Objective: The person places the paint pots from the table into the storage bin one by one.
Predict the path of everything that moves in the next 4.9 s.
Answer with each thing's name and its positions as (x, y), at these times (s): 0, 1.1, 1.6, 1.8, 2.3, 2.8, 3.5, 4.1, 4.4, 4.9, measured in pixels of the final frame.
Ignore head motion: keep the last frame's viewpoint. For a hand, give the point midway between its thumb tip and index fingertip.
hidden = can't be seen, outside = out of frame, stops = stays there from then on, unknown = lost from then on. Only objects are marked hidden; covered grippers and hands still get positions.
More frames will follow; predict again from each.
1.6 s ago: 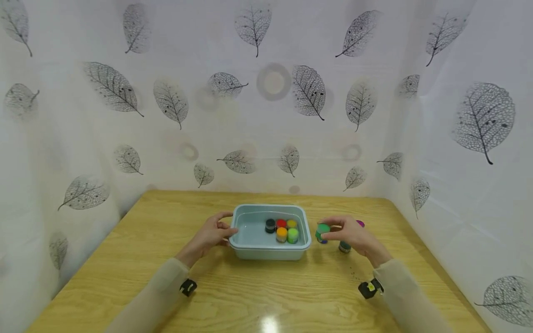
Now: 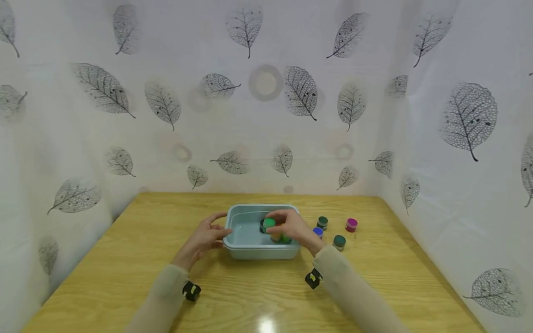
right hand: (266, 225) (261, 233) (262, 234) (263, 234) (262, 233) (265, 222) (291, 215) (310, 219) (321, 225) (333, 238)

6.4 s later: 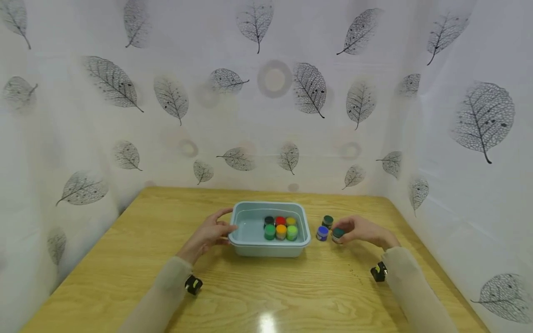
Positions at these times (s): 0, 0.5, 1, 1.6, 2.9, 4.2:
dark teal paint pot: (338, 235) (330, 228) (315, 225) (294, 220) (262, 223) (260, 223)
right hand: (335, 236) (327, 229) (312, 226) (291, 222) (258, 224) (256, 224)

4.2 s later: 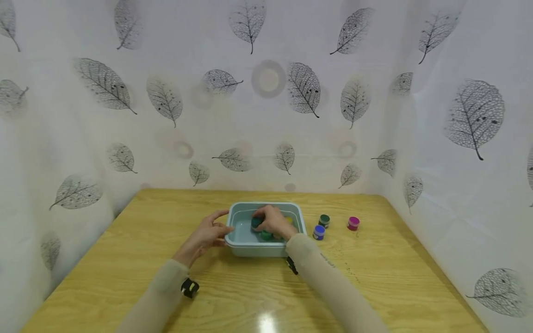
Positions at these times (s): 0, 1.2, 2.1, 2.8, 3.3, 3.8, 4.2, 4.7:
right hand: (252, 224) (256, 221) (267, 223) (296, 217) (315, 228) (318, 235) (318, 238) (314, 232)

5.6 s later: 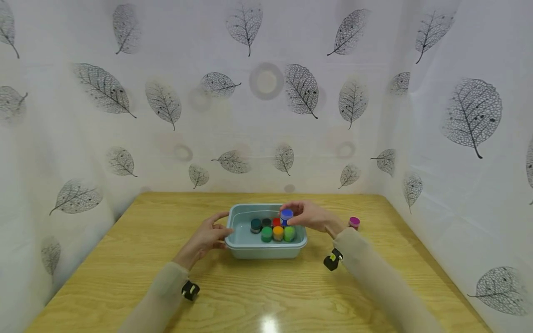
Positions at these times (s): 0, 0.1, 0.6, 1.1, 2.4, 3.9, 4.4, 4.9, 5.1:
blue paint pot: (286, 217) (282, 217) (265, 222) (257, 228) (255, 234) stops
right hand: (283, 219) (278, 219) (262, 223) (254, 228) (253, 233) (264, 223) (278, 216) (297, 211) (302, 210)

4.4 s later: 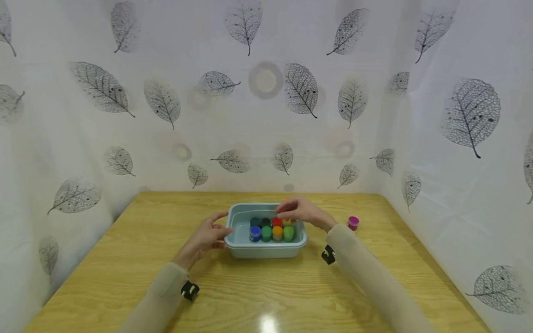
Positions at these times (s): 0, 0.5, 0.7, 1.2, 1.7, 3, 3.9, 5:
dark green paint pot: (323, 222) (323, 222) (323, 222) (323, 222) (323, 221) (311, 212) (297, 210) (263, 219)
right hand: (278, 215) (296, 210) (301, 210) (314, 212) (320, 219) (308, 212) (293, 210) (259, 221)

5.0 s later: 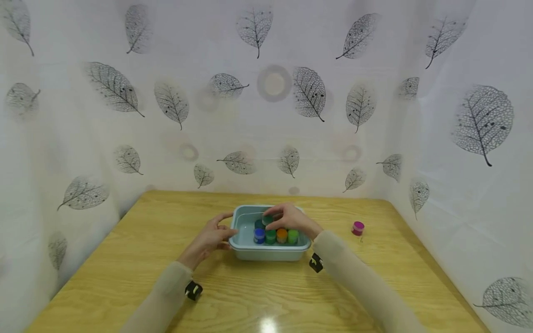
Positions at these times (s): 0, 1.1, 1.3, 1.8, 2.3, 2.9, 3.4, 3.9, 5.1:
dark green paint pot: (268, 221) (247, 227) stops
right hand: (264, 223) (243, 227) (243, 225) (246, 226) (244, 228) (246, 228) (247, 226) (249, 226) (281, 217)

